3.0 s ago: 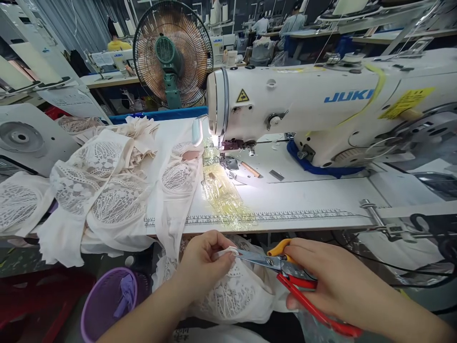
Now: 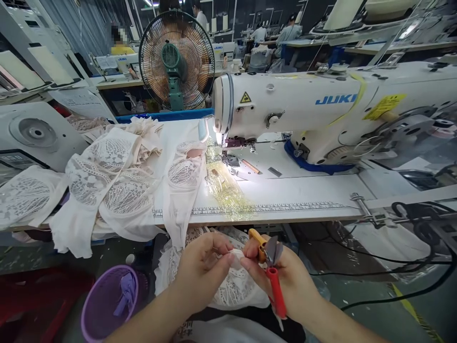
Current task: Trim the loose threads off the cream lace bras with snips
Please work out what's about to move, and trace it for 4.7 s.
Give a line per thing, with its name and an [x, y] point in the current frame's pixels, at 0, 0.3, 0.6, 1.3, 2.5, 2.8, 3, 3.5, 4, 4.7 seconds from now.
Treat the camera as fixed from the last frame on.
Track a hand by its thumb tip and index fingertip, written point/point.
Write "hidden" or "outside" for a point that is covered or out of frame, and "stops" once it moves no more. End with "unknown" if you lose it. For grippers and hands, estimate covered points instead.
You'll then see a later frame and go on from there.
red and orange scissors: [271, 265] [270, 269] [266, 273] [274, 265] [281, 188] stops
cream lace bra: [236, 282] [236, 285] [233, 284] [222, 276] [201, 255] [198, 258] [197, 260] [198, 259] [195, 257] [216, 265]
left hand: [231, 254]/[228, 262] [235, 257]/[231, 254] [232, 252]/[230, 260] [188, 235]/[188, 240] [169, 231]/[167, 232] [167, 240]/[165, 237] [165, 242]/[164, 239] [164, 243]/[169, 240] [163, 235]/[164, 234] [204, 255]/[219, 250]
right hand: [241, 260]/[248, 263] [240, 261]/[251, 267] [240, 266]/[251, 270] [260, 259]/[272, 263] [225, 245]/[223, 248] [225, 250]/[220, 248] [228, 252]/[221, 255] [230, 251]/[224, 256] [222, 247]/[217, 251] [224, 252]/[219, 251]

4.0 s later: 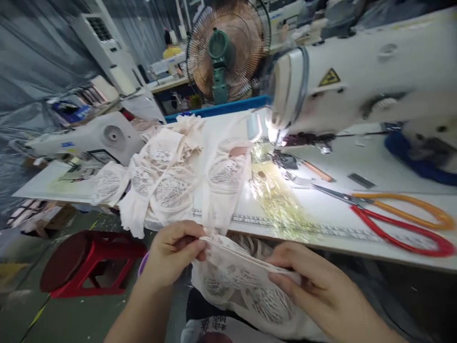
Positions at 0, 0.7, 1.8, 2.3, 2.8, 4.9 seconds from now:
cream lace bra: [239, 276] [266, 293] [267, 297] [285, 297] [280, 318] [258, 319]
left hand: [205, 242]/[205, 241] [249, 275]/[270, 276] [235, 269]/[239, 279] [237, 266]/[232, 265] [231, 275]/[225, 282] [229, 278]/[225, 254]
right hand: [273, 273]/[267, 275] [276, 281]/[270, 278] [339, 302]/[332, 303] [356, 289]/[365, 291] [374, 314]/[383, 309] [304, 311]/[304, 316]

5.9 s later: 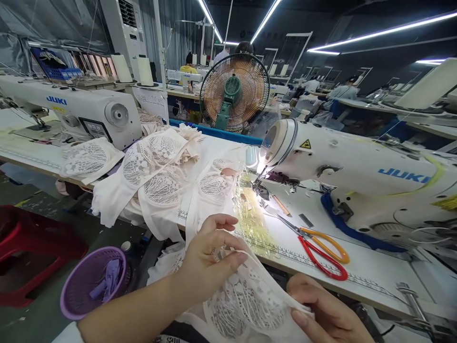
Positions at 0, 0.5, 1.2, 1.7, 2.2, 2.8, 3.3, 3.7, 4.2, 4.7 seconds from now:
cream lace bra: [250, 301] [251, 302] [255, 300] [259, 300] [255, 301] hidden hidden hidden [287, 310] [282, 311]
left hand: [243, 256]/[245, 258] [243, 251]/[236, 250] [227, 250]/[240, 241] [229, 248]/[241, 238] [230, 257]/[232, 251] unknown

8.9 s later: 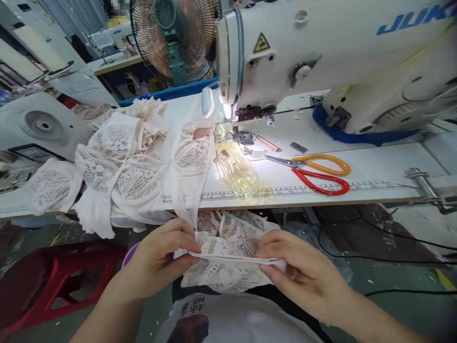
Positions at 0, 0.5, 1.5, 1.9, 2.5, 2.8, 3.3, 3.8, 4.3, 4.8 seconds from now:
cream lace bra: [228, 269] [247, 263] [188, 256] [193, 280] [221, 264] [223, 267] [200, 266] [192, 261] [219, 258] [219, 261]
right hand: [266, 263]/[258, 264] [260, 268]/[256, 265] [316, 259]/[308, 254] [326, 286]/[317, 289] [284, 251]/[280, 245] [282, 250]/[281, 248] [280, 240]/[283, 242] [296, 248]/[294, 244] [301, 255]/[301, 256] [226, 259]/[220, 242]

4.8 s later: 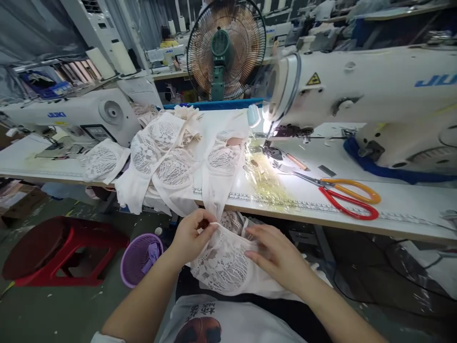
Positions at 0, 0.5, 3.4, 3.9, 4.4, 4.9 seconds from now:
cream lace bra: [227, 264] [239, 267] [271, 250] hidden hidden hidden
cream lace bra: [222, 160] [222, 160] hidden [236, 225] [224, 231] [231, 250]
left hand: [215, 225]/[214, 226] [213, 233]/[211, 207] unknown
right hand: [249, 250]/[245, 235] [242, 250]/[242, 254] unknown

